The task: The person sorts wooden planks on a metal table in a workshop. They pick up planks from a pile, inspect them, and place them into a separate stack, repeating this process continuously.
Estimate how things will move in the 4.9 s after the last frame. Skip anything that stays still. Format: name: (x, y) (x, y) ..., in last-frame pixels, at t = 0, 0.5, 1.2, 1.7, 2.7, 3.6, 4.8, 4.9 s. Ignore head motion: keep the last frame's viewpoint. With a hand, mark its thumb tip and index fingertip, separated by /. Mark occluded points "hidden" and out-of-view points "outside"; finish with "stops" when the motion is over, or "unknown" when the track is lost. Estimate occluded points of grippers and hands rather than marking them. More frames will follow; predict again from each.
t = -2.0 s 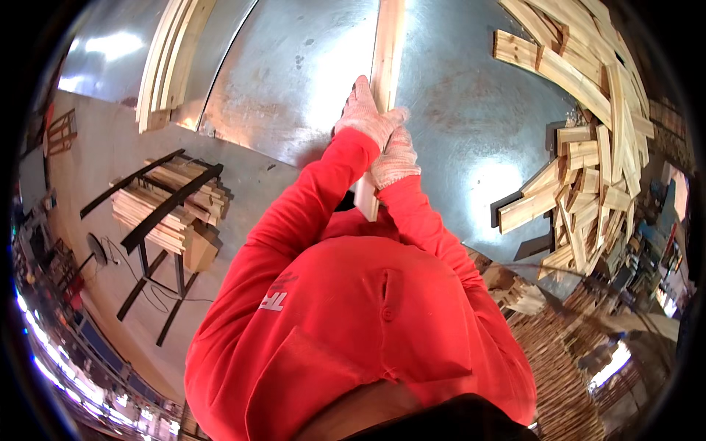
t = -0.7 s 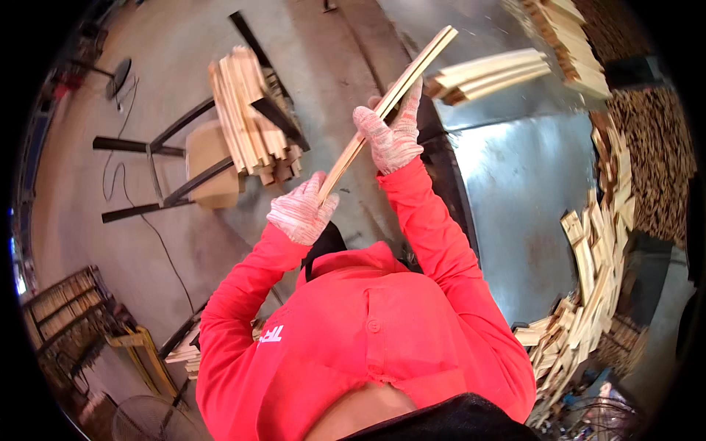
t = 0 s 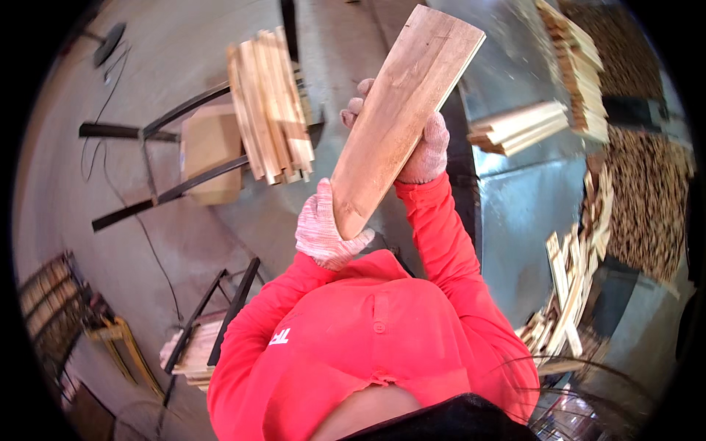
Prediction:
long pale wooden plank: (399, 112) (543, 217) (588, 260) (561, 281) hidden hidden hidden hidden
bundle of wooden planks: hidden hidden hidden hidden (542, 263) (517, 279) (522, 277) (524, 274)
light wooden plank: hidden hidden hidden hidden (582, 330) (582, 330) (572, 283) (572, 277)
left hand: (370, 238)/(320, 180) (501, 275)/(497, 234) (560, 246)/(553, 243) (546, 255)/(538, 244) (521, 276)/(520, 269) (519, 285)/(514, 275) (520, 291)/(516, 282) (521, 291)/(517, 282)
right hand: (443, 116)/(380, 75) (548, 248)/(550, 222) (551, 285)/(567, 277) (558, 285)/(564, 295) (525, 305)/(526, 292) (528, 305)/(530, 292) (552, 299)/(565, 300) (550, 293)/(567, 289)

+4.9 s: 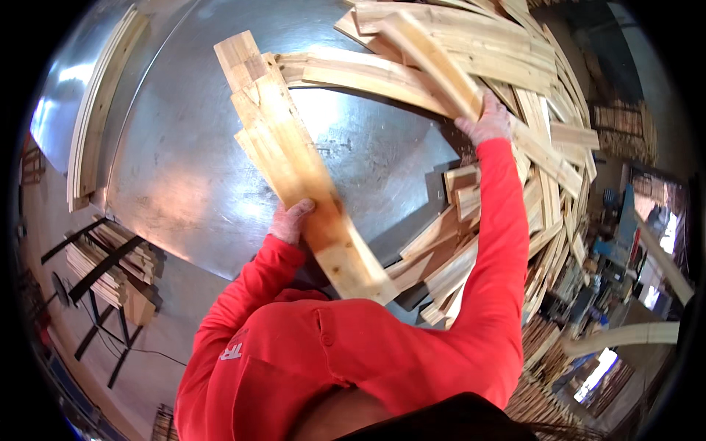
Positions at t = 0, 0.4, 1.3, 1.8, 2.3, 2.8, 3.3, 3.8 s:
bundle of wooden planks: (298, 171) (205, 161) (195, 125) (200, 120) (201, 137) (195, 151) (236, 184) (233, 139)
knotty wooden plank: (370, 75) (370, 75) (308, 80) (241, 106) (249, 159) (274, 168) (293, 144) (293, 144)
light wooden plank: (435, 64) (362, 77) (161, 132) hidden hidden hidden hidden hidden
left hand: (310, 202)/(308, 188) (198, 140)/(196, 139) (201, 193)/(167, 160) (214, 203)/(176, 159) (211, 201)/(167, 158) (193, 184)/(161, 146) (212, 157)/(229, 153) (217, 235)/(191, 210)
right hand: (458, 122)/(489, 88) (421, 134)/(424, 94) (325, 109)/(327, 55) (222, 102)/(236, 114) (245, 161)/(245, 152) (286, 160)/(288, 150) (253, 147)/(252, 147) (233, 255)/(247, 218)

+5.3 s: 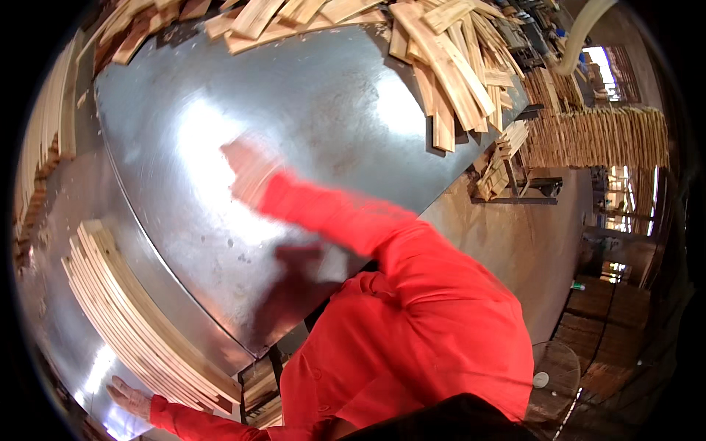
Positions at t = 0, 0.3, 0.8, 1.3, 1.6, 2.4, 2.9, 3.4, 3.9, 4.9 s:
bundle of wooden planks: hidden hidden (419, 101) (345, 108) (364, 128) (316, 120) (255, 175) (278, 157) (292, 162) (275, 157)
pale wooden plank: hidden (455, 59) (464, 60) (402, 85) (404, 81) (333, 125) hidden hidden hidden hidden
wide tan wooden plank: hidden hidden hidden hidden hidden (431, 0) (375, 15) (375, 83) (352, 136) outside
left hand: (111, 375)/(107, 382) (294, 188)/(289, 175) (391, 63)/(360, 35) (367, 129)/(344, 144) (360, 124)/(356, 126) (346, 148)/(338, 149) (322, 227)/(294, 243) (334, 200)/(303, 219) (332, 196)/(294, 215) (336, 202)/(299, 224)
right hand: (210, 209)/(208, 175) (453, 97)/(463, 75) (453, 97)/(458, 67) (445, 137)/(442, 102) (442, 132)/(442, 98) (393, 160)/(372, 133) (409, 17)/outside (378, 75)/(372, 87) (415, 187)/(398, 154) outside

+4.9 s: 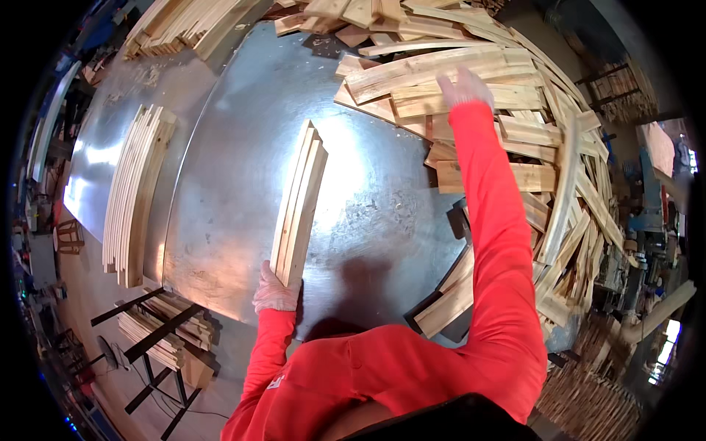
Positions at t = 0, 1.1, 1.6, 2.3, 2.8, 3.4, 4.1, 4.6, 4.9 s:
bundle of wooden planks: (298, 206) (348, 209) (344, 218) (316, 202) (311, 203) (316, 223) (306, 228) (265, 198) (238, 193)
greyish wooden plank: (425, 71) (356, 212) (342, 221) hidden hidden hidden hidden hidden hidden
light wooden plank: hidden (508, 148) (415, 136) (340, 208) hidden hidden hidden hidden hidden
light wooden plank: hidden hidden hidden (473, 150) (336, 205) hidden hidden hidden hidden
rough-grained wooden plank: hidden hidden hidden hidden hidden (407, 238) (307, 231) (239, 199) (215, 186)
left hand: (297, 278)/(263, 261) (345, 251)/(337, 245) (337, 248)/(328, 241) (325, 262)/(278, 235) (323, 272)/(278, 241) (321, 272)/(274, 237) (291, 279)/(284, 251) (241, 231)/(245, 231) (218, 240)/(222, 231)
right hand: (442, 77)/(466, 73) (382, 247)/(395, 227) (441, 174)/(445, 141) (472, 170)/(475, 136) (343, 197)/(337, 183) (380, 263)/(378, 263) (342, 242)/(335, 234) (250, 237)/(283, 197) (232, 235)/(263, 194)

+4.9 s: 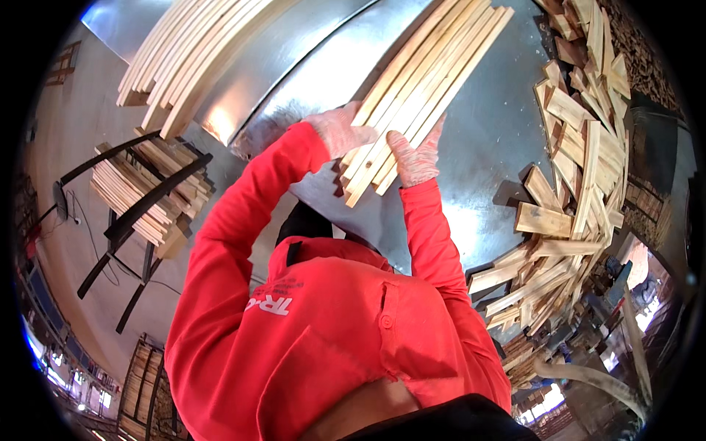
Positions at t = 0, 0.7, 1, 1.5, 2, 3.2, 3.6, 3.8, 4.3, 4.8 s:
bundle of wooden planks: (419, 94) (310, 9) (280, 11) stops
rough-grained wooden plank: (397, 66) (214, 55) (431, 69) hidden hidden hidden hidden hidden hidden hidden
bundle of wooden planks: hidden hidden hidden hidden (559, 221) (532, 218) (528, 198) (510, 193) (494, 187) (487, 185)
orange-tinted wooden plank: hidden hidden hidden hidden (564, 249) (520, 215) (500, 191) (493, 186) hidden hidden
pale wooden plank: hidden hidden hidden hidden hidden hidden (578, 177) (544, 179) (471, 191) hidden
wooden plank with dark stain: (544, 220) (544, 220) (544, 220) (544, 220) (544, 220) (544, 220) (544, 220) (544, 220) (550, 219) (470, 185)
left hand: (375, 132)/(363, 117) (225, 193)/(226, 105) (386, 98)/(380, 78) (455, 148)/(445, 134) (549, 215)/(531, 213) (508, 223)/(502, 212) (507, 198)/(500, 185) (501, 184)/(493, 174) (478, 168)/(476, 156) (464, 166)/(457, 153)
right hand: (388, 134)/(442, 114) (269, 68)/(303, 42) (410, 135)/(423, 106) (600, 150)/(605, 155) (551, 242)/(556, 253) (509, 258)/(524, 247) (567, 206)/(584, 204) (534, 222)/(551, 204) (543, 220)/(556, 196) (540, 222)/(563, 189)

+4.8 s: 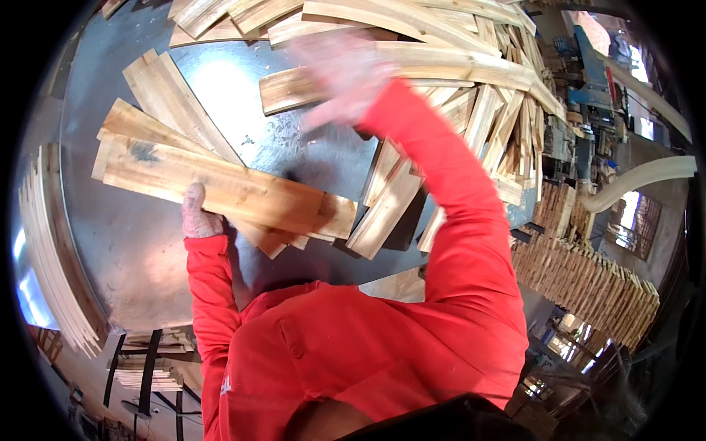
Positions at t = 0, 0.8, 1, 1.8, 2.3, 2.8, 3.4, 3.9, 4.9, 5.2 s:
bundle of wooden planks: (218, 176) (179, 206) (120, 259) (145, 244) (139, 260) (91, 246) (55, 285) (48, 256) hidden hidden
wooden plank with dark stain: (226, 185) (189, 210) (125, 261) hidden hidden hidden hidden hidden hidden hidden
tan wooden plank: hidden (366, 33) (273, 128) (167, 236) hidden hidden hidden hidden hidden hidden
light wooden plank: hidden hidden hidden hidden (347, 94) (347, 94) (347, 94) (330, 131) (239, 184) (270, 185)
orange-streaked wooden plank: hidden hidden hidden hidden hidden hidden hidden hidden (358, 51) (273, 174)
left hand: (196, 187)/(197, 174) (139, 202)/(142, 186) (87, 237)/(89, 220) (154, 229)/(109, 225) (125, 259)/(131, 231) (109, 268)/(100, 264) (71, 289)/(58, 293) (87, 250)/(62, 253) (251, 216)/(245, 205) (251, 197)/(274, 178)
right hand: (312, 125)/(295, 54) (384, 58)/(404, 21) (346, 144)/(357, 105) (145, 216)/(155, 173) (151, 245)/(146, 214) (114, 268)/(116, 228) (85, 282)/(75, 249) (350, 136)/(331, 84) (420, 74)/(415, 34) (279, 148)/(293, 104)

